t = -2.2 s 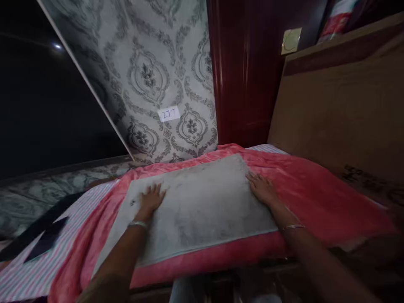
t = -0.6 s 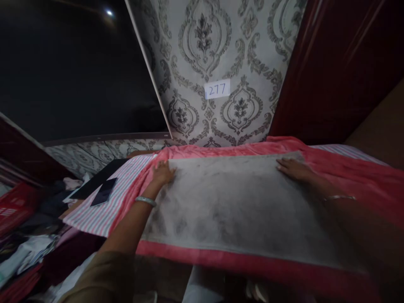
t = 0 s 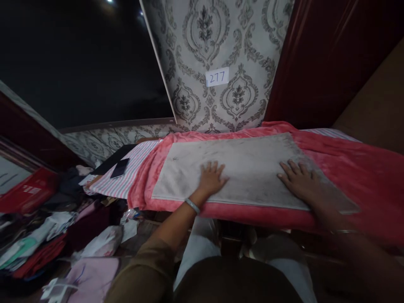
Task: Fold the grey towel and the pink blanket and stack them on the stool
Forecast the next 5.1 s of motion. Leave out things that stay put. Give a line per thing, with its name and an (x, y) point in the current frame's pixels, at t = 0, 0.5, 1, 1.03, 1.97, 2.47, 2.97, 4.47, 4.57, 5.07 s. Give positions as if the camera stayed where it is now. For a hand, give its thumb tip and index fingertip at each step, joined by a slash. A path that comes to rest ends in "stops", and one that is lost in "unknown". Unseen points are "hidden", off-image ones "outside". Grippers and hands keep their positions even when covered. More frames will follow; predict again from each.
grey towel: (239, 170) (239, 170) (239, 170) (239, 170) (239, 170) (239, 170) (239, 170) (239, 170) (239, 170) (232, 175)
left hand: (228, 178)/(223, 166) (177, 179)/(172, 169) (175, 176)/(169, 167) (176, 175)/(170, 166) (308, 176)/(305, 161) (216, 173)/(215, 163) (198, 172)/(196, 164) (175, 196)/(176, 185) (172, 198)/(174, 187) (167, 200)/(176, 193)
right hand: (279, 173)/(280, 164) (279, 174)/(280, 164) (279, 172)/(279, 161) (278, 171)/(279, 161) (307, 172)/(299, 160) (308, 172)/(301, 161) (308, 172)/(301, 161) (295, 177)/(295, 168) (295, 177)/(295, 168) (217, 201)/(212, 201)

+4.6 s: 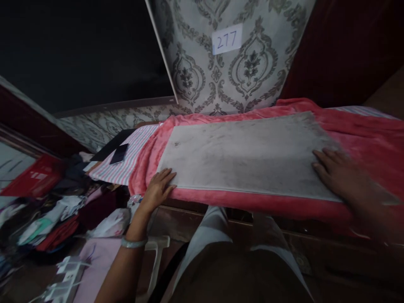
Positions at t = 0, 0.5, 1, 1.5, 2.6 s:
grey towel: (247, 156) (242, 160) (238, 160) (238, 157) (244, 148)
left hand: (174, 185)/(175, 173) (168, 186)/(177, 179) (167, 186)/(176, 182) (165, 189)/(173, 185) (204, 175)/(207, 164)
right hand: (314, 162)/(313, 152) (224, 188)/(217, 187) (216, 185)/(213, 188) (215, 187)/(215, 192) (226, 180)/(220, 166)

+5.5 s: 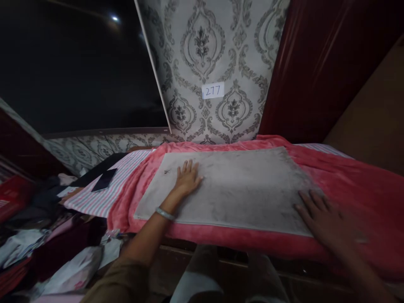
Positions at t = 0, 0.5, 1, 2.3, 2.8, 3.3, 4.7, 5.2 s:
grey towel: (234, 185) (234, 185) (234, 185) (234, 185) (234, 185) (234, 185) (233, 188) (253, 186)
left hand: (202, 178)/(198, 166) (204, 182)/(200, 172) (193, 166)/(189, 160) (205, 164)/(200, 158) (204, 164)/(200, 157) (205, 164)/(201, 157) (154, 189)/(153, 188) (218, 176)/(223, 168)

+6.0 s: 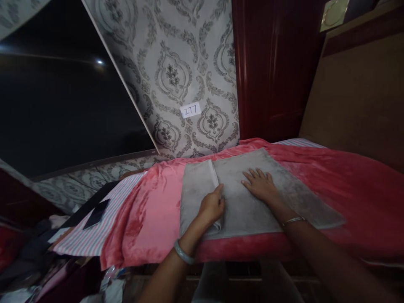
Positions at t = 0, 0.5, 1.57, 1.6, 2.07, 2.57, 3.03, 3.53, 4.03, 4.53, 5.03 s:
left hand: (222, 203)/(223, 186) (227, 223)/(225, 205) (229, 231)/(235, 217) (229, 230)/(234, 216) (230, 223)/(233, 216) (239, 218)/(239, 212) (243, 220)/(243, 219) (244, 219)/(244, 223) (213, 206)/(218, 198) (212, 203)/(207, 190) (215, 186)/(211, 176)
right hand: (243, 181)/(244, 173) (244, 181)/(244, 173) (211, 167)/(214, 170) (211, 167)/(214, 170) (214, 168)/(214, 168) (218, 164)/(218, 164) (220, 165)/(221, 166) (223, 173)/(223, 168) (211, 199)/(211, 183) (210, 210)/(212, 191) (216, 222)/(215, 202)

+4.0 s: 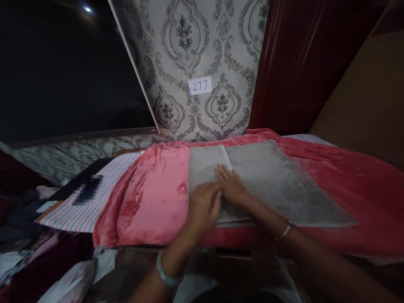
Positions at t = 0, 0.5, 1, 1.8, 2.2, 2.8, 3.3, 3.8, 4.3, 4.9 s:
grey towel: (247, 182) (247, 182) (247, 182) (247, 182) (245, 181) (241, 180) (239, 179) (239, 179) (236, 176) (239, 175)
left hand: (220, 195)/(225, 187) (214, 191)/(208, 176) (217, 173)/(213, 162) (224, 159)/(220, 152) (220, 147)/(220, 146) (220, 145)/(222, 144) (223, 159)/(222, 152) (234, 167)/(227, 163) (236, 175)/(232, 165) (234, 175)/(232, 165)
right hand: (212, 186)/(213, 170) (211, 196)/(213, 178) (217, 209)/(216, 189) (217, 208)/(215, 188) (216, 210)/(213, 188) (216, 208)/(214, 186) (217, 206)/(217, 187) (259, 227)/(252, 203) (328, 203)/(332, 195) (324, 201)/(326, 199)

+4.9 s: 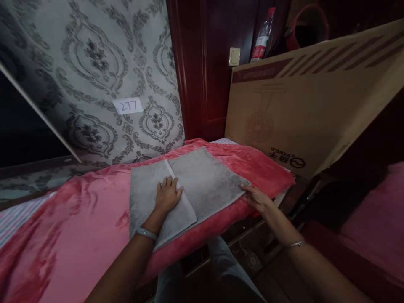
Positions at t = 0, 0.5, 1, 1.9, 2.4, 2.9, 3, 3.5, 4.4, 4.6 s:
grey towel: (186, 187) (183, 192) (171, 198) (169, 199) (169, 199) (165, 200) (164, 200) (165, 199) (164, 203) (164, 203)
left hand: (180, 188)/(177, 179) (174, 183)/(175, 177) (151, 178)/(153, 174) (156, 181)/(149, 173) (155, 183)/(153, 173) (154, 184)/(151, 175) (155, 187)/(152, 176) (154, 190)/(152, 177) (165, 192)/(163, 182) (164, 189)/(165, 182)
right hand: (237, 186)/(238, 184) (220, 175)/(216, 178) (178, 227)/(165, 220) (170, 232)/(156, 223) (167, 231)/(153, 223) (166, 214)/(162, 201) (168, 214)/(163, 198) unknown

